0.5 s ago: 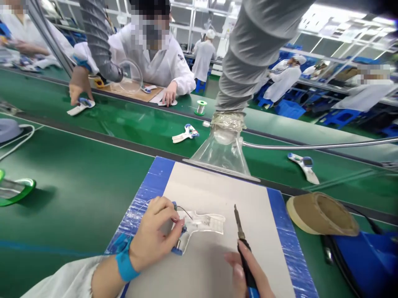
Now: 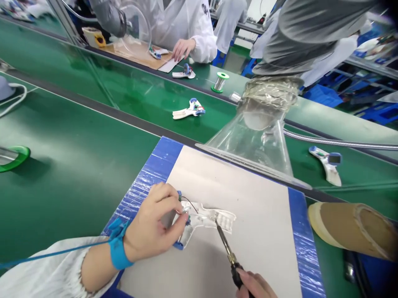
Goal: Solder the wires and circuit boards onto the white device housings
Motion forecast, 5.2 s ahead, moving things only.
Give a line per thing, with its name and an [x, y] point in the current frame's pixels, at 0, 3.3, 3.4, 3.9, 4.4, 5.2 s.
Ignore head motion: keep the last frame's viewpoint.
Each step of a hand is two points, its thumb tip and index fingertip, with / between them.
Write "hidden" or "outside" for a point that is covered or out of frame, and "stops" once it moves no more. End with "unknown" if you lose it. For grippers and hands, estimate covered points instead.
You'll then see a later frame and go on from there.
blue-handled soldering iron: hidden hidden hidden [244, 276] [221, 258] [238, 287]
thin solder wire: [194, 215] [200, 216] [202, 218] [145, 180] [197, 182] [203, 183]
left hand: [181, 209]/[182, 217] [192, 212]/[188, 221] [195, 214]/[189, 222] [183, 193]/[199, 191] [198, 216]/[191, 222] [208, 217]/[208, 224]

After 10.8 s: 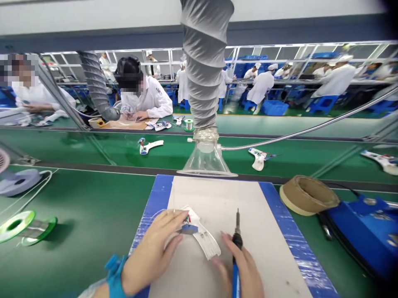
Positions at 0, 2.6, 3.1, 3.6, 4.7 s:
blue-handled soldering iron: [236, 252] hidden [240, 271] [222, 282] [223, 281]
white device housing with circuit board: [199, 233] hidden [191, 240] stops
thin solder wire: [173, 200] hidden [189, 233] stops

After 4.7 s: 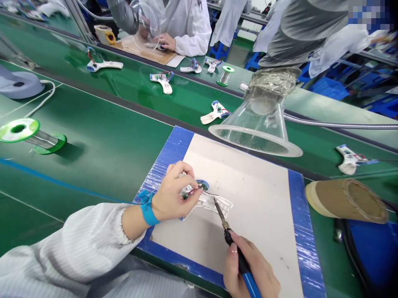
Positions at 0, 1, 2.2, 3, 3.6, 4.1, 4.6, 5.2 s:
blue-handled soldering iron: [232, 244] [235, 238] [224, 234] [231, 252] [228, 253] [231, 251] [231, 247] [231, 246]
thin solder wire: [208, 194] hidden hidden [212, 177] stops
left hand: [197, 187]/[197, 189] [202, 176]/[210, 175] [209, 193]/[205, 197] [206, 198]/[205, 203] [207, 198]/[204, 202] [206, 198]/[204, 202] [209, 195]/[208, 199] [208, 195]/[207, 199]
right hand: [235, 243]/[232, 236] [225, 224]/[236, 207] [222, 228]/[221, 205] [228, 250]/[230, 240] [225, 247]/[226, 239] [229, 248]/[231, 238] [226, 243]/[230, 234] [227, 243]/[230, 233]

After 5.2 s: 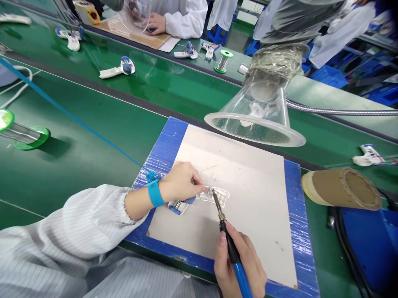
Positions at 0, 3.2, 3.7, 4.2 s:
blue-handled soldering iron: [228, 238] hidden [236, 216] [240, 219]
white device housing with circuit board: [201, 195] [154, 13] stops
white device housing with circuit board: hidden hidden [203, 174] [211, 171]

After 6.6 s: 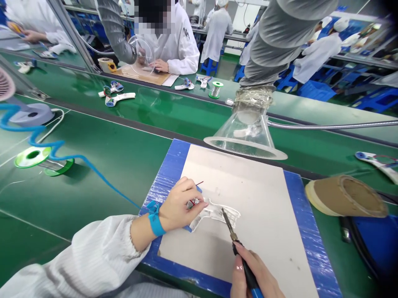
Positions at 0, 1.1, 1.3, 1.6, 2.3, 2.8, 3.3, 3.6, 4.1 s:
blue-handled soldering iron: [239, 251] [243, 252] [240, 244] [235, 246] [254, 255] [241, 257] [239, 258] [239, 258] [242, 259]
thin solder wire: [213, 205] [199, 166] [196, 160] [201, 166] [210, 179] [217, 188] [218, 187] stops
left hand: [207, 201]/[203, 204] [178, 159]/[181, 154] [200, 192]/[203, 183] [207, 192]/[198, 197] [219, 206]/[218, 213] [212, 207]/[213, 214] stops
right hand: [240, 256]/[236, 248] [233, 243]/[235, 227] [232, 236]/[231, 217] [230, 238]/[229, 219] [241, 247]/[245, 235] [241, 259]/[239, 250] [238, 256]/[236, 246] [238, 257]/[236, 247] [241, 257]/[239, 247]

